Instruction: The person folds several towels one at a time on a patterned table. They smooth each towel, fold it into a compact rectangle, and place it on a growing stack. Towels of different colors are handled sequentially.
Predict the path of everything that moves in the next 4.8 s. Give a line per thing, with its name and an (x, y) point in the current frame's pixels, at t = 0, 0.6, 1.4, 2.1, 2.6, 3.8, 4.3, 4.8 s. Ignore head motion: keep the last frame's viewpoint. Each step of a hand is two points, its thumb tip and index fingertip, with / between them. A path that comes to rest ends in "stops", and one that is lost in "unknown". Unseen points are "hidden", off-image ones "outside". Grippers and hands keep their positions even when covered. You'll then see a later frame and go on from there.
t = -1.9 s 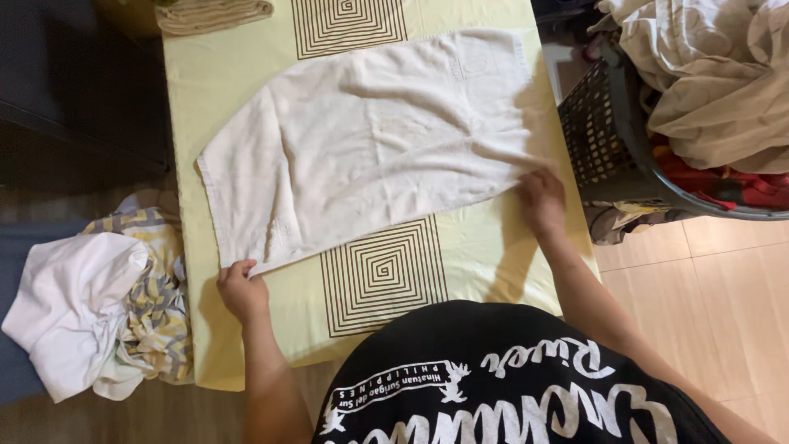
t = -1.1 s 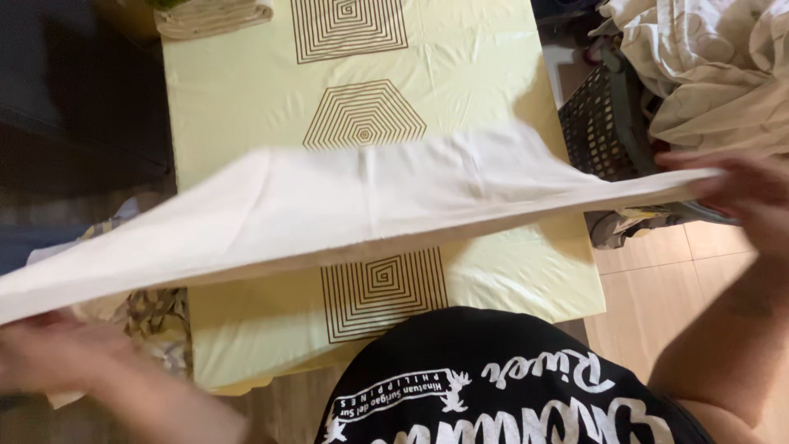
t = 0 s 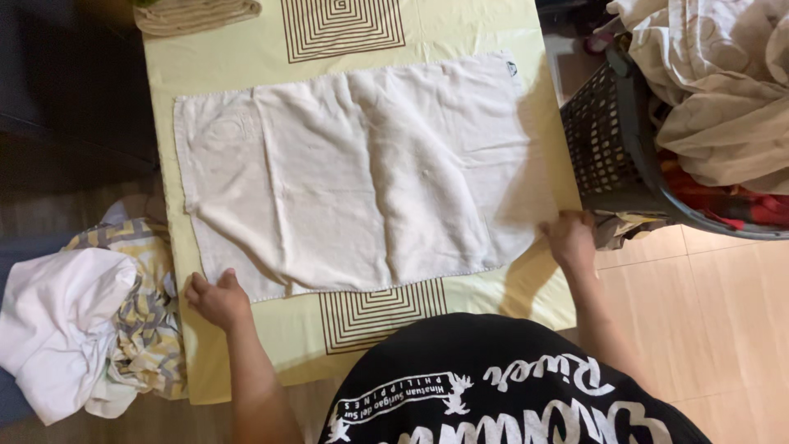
white hand towel: (367, 179) (371, 190) (371, 198) (371, 190) (359, 178) (362, 181) (372, 188) (371, 185)
left hand: (229, 270)/(196, 274) (214, 304)/(195, 301) (315, 182)/(308, 159) (182, 132)/(184, 128) (359, 156)/(352, 131) (255, 247)/(231, 231) (256, 291)/(235, 278) (225, 310)/(204, 308)
right hand: (544, 224)/(558, 217) (564, 210)/(579, 212) (451, 158)/(452, 130) (516, 56)/(516, 49) (395, 170)/(380, 146) (495, 205)/(503, 178) (527, 222)/(531, 198) (547, 219)/(569, 214)

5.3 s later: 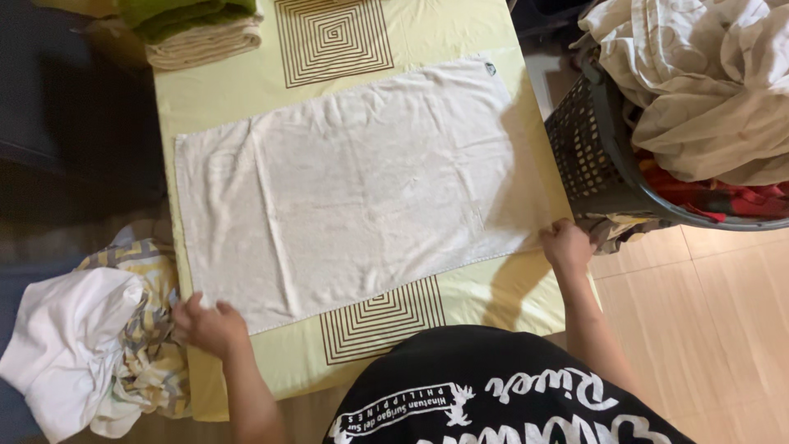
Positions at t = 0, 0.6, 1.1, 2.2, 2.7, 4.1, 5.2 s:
white hand towel: (357, 195) (352, 206) (352, 203) (338, 201) (335, 199) (329, 222) (350, 216)
left hand: (221, 303)/(204, 296) (475, 85)/(477, 87) (489, 73)/(490, 76) (360, 92)/(356, 92) (350, 100)/(352, 87) (464, 260)/(464, 227) (490, 279)/(493, 242)
right hand: (543, 229)/(554, 225) (546, 246)/(551, 242) (544, 253)/(553, 250) (415, 280)/(415, 275) (403, 283)/(403, 282) (410, 118)/(410, 92) (462, 106)/(450, 99)

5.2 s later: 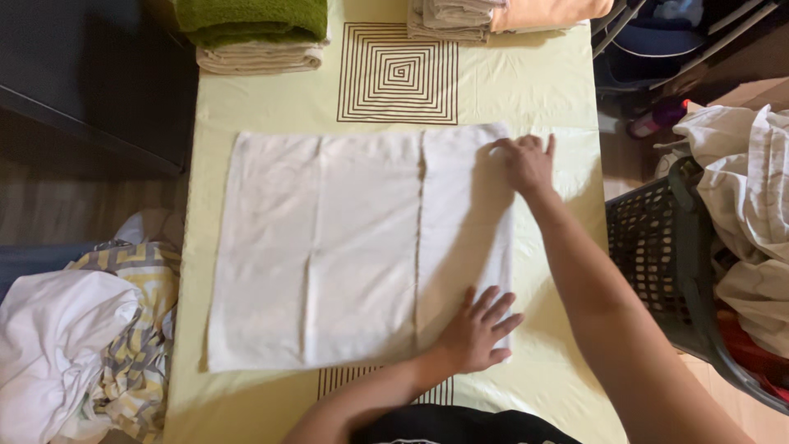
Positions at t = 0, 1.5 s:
white hand towel: (367, 250) (397, 231)
left hand: (509, 354)/(520, 314) (334, 253)/(315, 228)
right hand: (508, 157)/(496, 145) (437, 275)/(430, 267)

